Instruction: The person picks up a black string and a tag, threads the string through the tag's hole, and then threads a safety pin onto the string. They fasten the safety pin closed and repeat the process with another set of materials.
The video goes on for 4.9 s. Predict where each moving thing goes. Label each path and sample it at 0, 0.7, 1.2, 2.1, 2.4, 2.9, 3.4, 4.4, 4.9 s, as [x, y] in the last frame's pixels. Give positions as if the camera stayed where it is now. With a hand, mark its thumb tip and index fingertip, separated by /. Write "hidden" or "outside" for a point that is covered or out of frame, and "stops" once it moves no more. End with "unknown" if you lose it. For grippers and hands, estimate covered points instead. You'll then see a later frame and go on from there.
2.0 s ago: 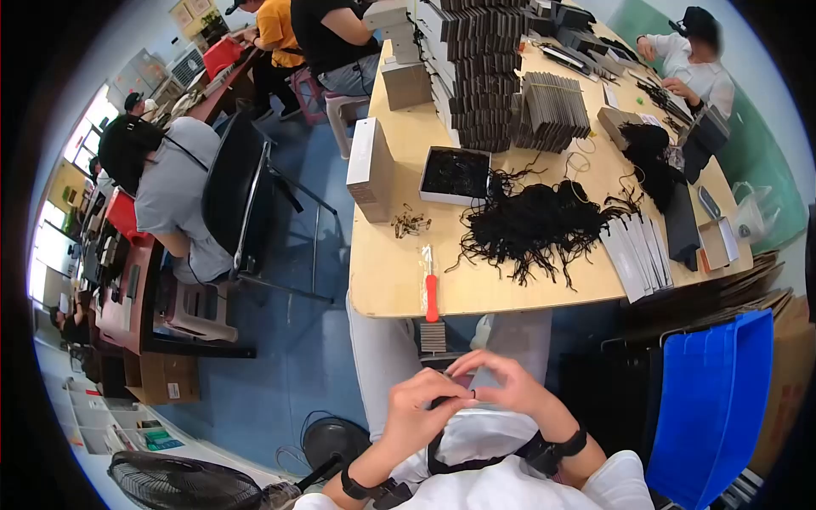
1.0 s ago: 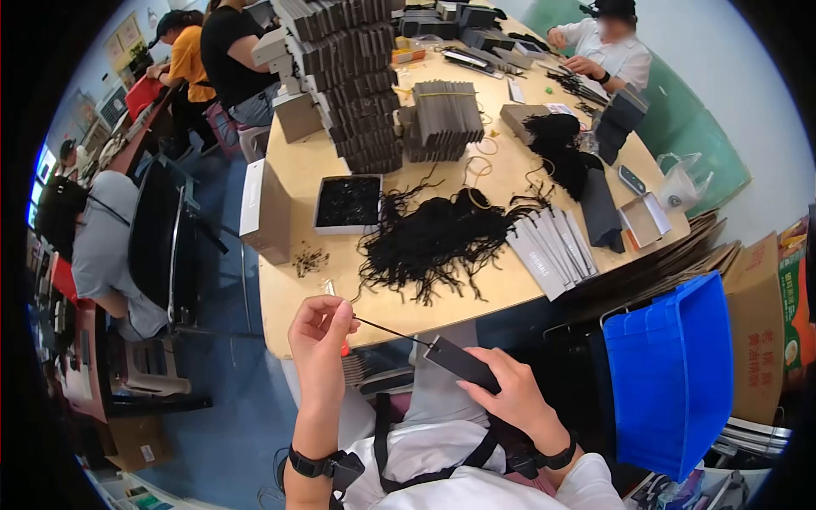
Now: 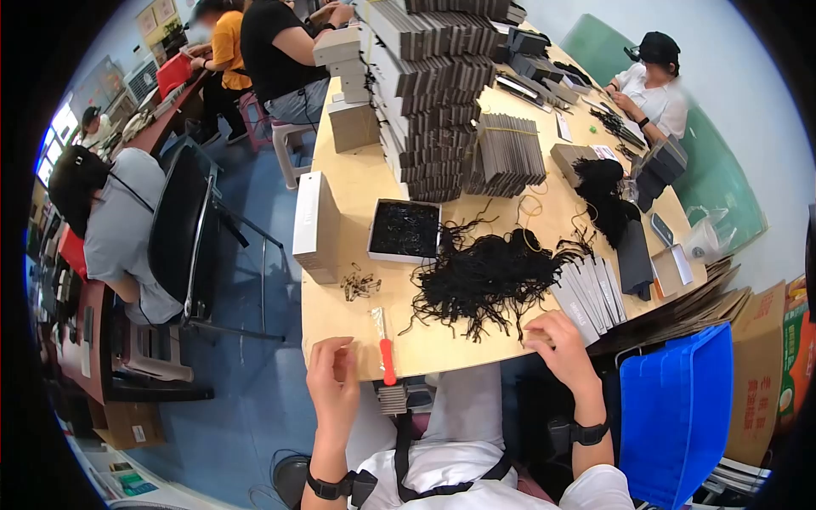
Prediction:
black string: hidden [452, 367] [438, 353] [407, 356] [405, 356] [403, 360] [405, 368] [411, 348] [435, 406]
small safety pin: hidden hidden hidden [391, 360] [394, 362] [397, 364] [401, 370] [353, 362] hidden
left hand: [349, 353]/[349, 343] [351, 311]/[347, 296] [356, 300]/[353, 299] [389, 360]/[381, 357] [388, 365]/[380, 363] [394, 368]/[386, 365] [396, 368]/[393, 367] [341, 367]/[337, 367] [426, 402]/[424, 394]
right hand: [531, 342]/[533, 332] [430, 390]/[434, 389] [433, 356]/[436, 350] [403, 358]/[405, 344] [407, 361]/[408, 347] [406, 366]/[408, 354] [408, 371]/[408, 363] [471, 350]/[476, 349] [460, 407]/[457, 402]

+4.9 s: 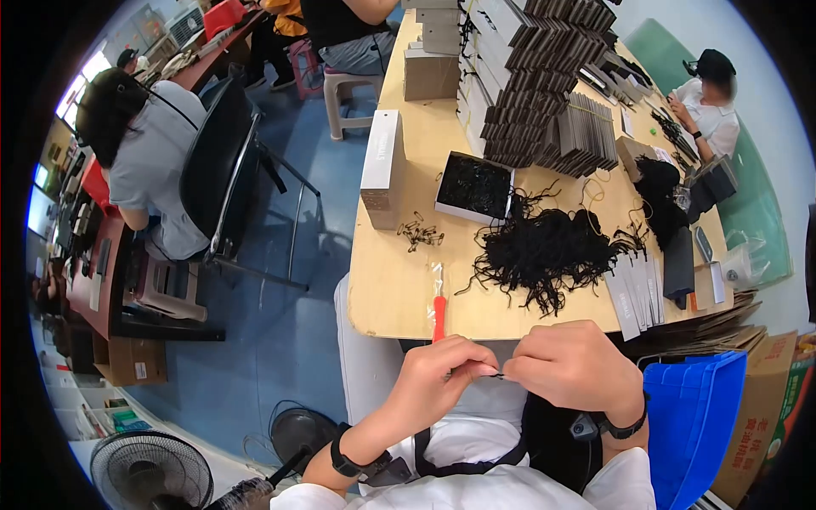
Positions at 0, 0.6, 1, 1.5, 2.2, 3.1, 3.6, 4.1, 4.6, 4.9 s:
black string: [497, 375] [498, 395] [492, 401] [505, 392] [502, 365] [495, 395] [489, 394] [478, 372] [470, 356] [473, 356]
left hand: [486, 369]/[487, 360] [496, 385]/[498, 382] [502, 388]/[497, 390] [498, 386]/[495, 389] [482, 369]/[476, 374] [503, 407]/[502, 400] [485, 398]/[492, 391] [480, 381]/[481, 368] [472, 356]/[470, 354] [477, 357]/[475, 350]
right hand: [526, 378]/[525, 373] [515, 387]/[514, 378] [516, 386]/[511, 382] [518, 389]/[516, 382] [519, 370]/[519, 360] [520, 400]/[518, 388] [510, 397]/[510, 387] [505, 380]/[503, 365] [491, 355]/[496, 344] [493, 356]/[498, 345]

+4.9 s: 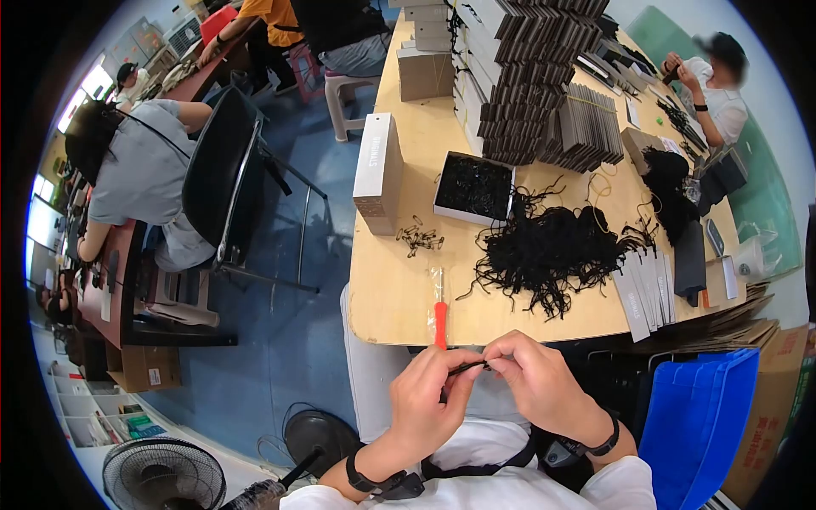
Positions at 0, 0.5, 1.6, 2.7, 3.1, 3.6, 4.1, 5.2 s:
black string: [471, 366] [479, 368] [481, 370] [481, 383] [479, 393] [441, 402] [439, 415] [441, 433]
left hand: [474, 366]/[471, 360] [471, 362]/[479, 363] [479, 369]/[481, 362] [468, 379]/[466, 365] [442, 397]/[452, 389] [390, 391]/[388, 385] [375, 411]/[382, 402] [406, 406]/[407, 399]
right hand: [491, 365]/[496, 354] [492, 363]/[492, 356] [498, 370]/[495, 355] [494, 386]/[501, 379] [513, 391]/[505, 385] [491, 407]/[491, 399] [488, 411]/[483, 413] [482, 448]/[487, 448]

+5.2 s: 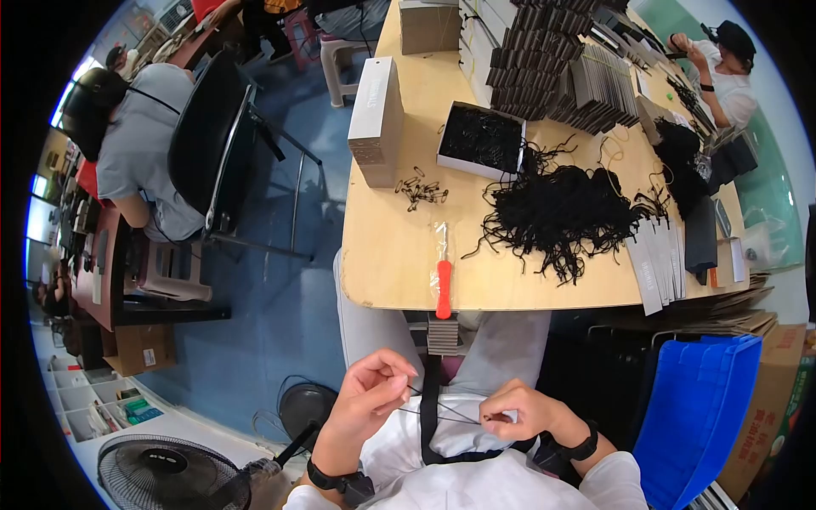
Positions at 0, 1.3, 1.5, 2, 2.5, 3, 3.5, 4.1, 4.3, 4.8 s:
black string: [445, 411] [434, 412] [436, 412] [476, 353] [459, 353] [458, 356] [459, 361] [470, 375] [473, 391] [443, 358]
gray and black paper tag: hidden hidden hidden hidden [456, 355] [456, 357] [456, 360] [452, 368] [460, 390] [467, 381]
left hand: [406, 379]/[407, 372] [370, 393]/[379, 379] [369, 391]/[377, 378] [431, 362]/[429, 354] [428, 355]/[430, 354] [425, 362]/[436, 354] [436, 366]/[432, 363] [441, 383]/[434, 379] [455, 401]/[450, 396] [471, 410]/[490, 404]
right hand: [488, 427]/[494, 427] [485, 423]/[482, 420] [489, 426]/[487, 423] [514, 353]/[511, 356] [482, 354]/[478, 355] [479, 357]/[474, 357] [479, 363]/[474, 362] [491, 379]/[493, 371] [478, 395]/[481, 388] [467, 420]/[451, 382]

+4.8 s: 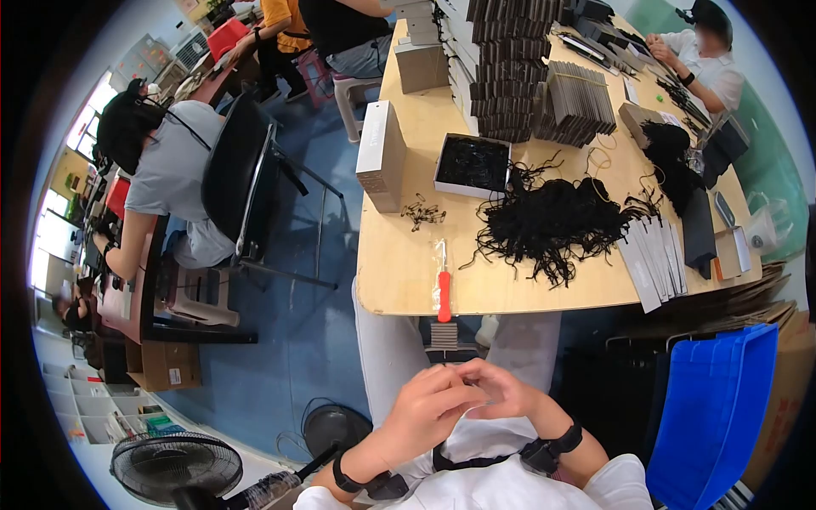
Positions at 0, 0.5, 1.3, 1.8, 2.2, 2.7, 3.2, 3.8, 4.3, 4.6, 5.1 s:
black string: [440, 351] [408, 315] hidden hidden hidden hidden hidden hidden hidden hidden hidden
gray and black paper tag: [465, 376] [472, 370] [630, 270] stops
black string: hidden hidden [515, 258] [484, 297] [470, 283] [458, 285] [454, 291] [471, 289] [468, 301] [463, 323] [487, 312]
small safety pin: hidden hidden hidden hidden hidden [445, 292] [448, 294] [426, 294] hidden hidden hidden
left hand: [467, 399]/[482, 391] [376, 273]/[378, 266] [407, 246]/[404, 228] [408, 231]/[402, 228] [434, 282]/[428, 277] [444, 295]/[437, 289] [449, 304]/[441, 296] [417, 293]/[415, 291] [464, 318]/[472, 318] [446, 309]/[457, 312] [451, 342]/[455, 346]
right hand: [466, 412]/[451, 377] [490, 396]/[475, 392] [524, 273]/[521, 254] [453, 342]/[447, 336] [476, 291]/[475, 279] [464, 295]/[466, 276] [462, 290]/[462, 284] [545, 274]/[535, 277] [484, 307]/[487, 299] [482, 343]/[486, 338] [499, 328]/[504, 323]

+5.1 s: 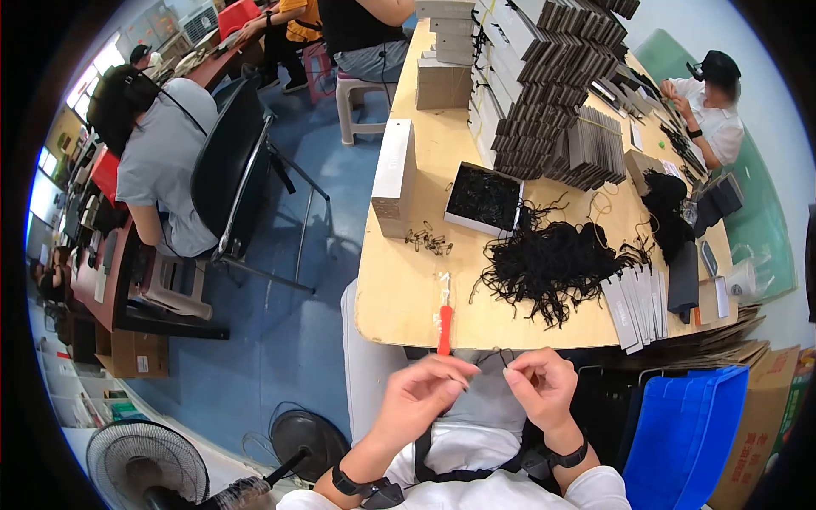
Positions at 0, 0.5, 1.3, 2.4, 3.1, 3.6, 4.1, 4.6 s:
black string: [496, 356] [480, 407] [487, 404] [468, 379] [466, 383] [465, 395] [463, 400] [462, 384]
left hand: [460, 384]/[463, 387] [479, 406]/[481, 408] [485, 409]/[482, 399] [468, 388]/[459, 384] [475, 387]/[471, 377] [461, 398]/[463, 397] [466, 411]/[466, 399] [471, 386]/[465, 382]
right hand: [505, 370]/[510, 367] [488, 425]/[485, 416] [488, 400]/[487, 393] [495, 372]/[497, 370] [486, 379]/[486, 374] [477, 392]/[479, 385] [483, 397]/[485, 388] [480, 382]/[482, 374]

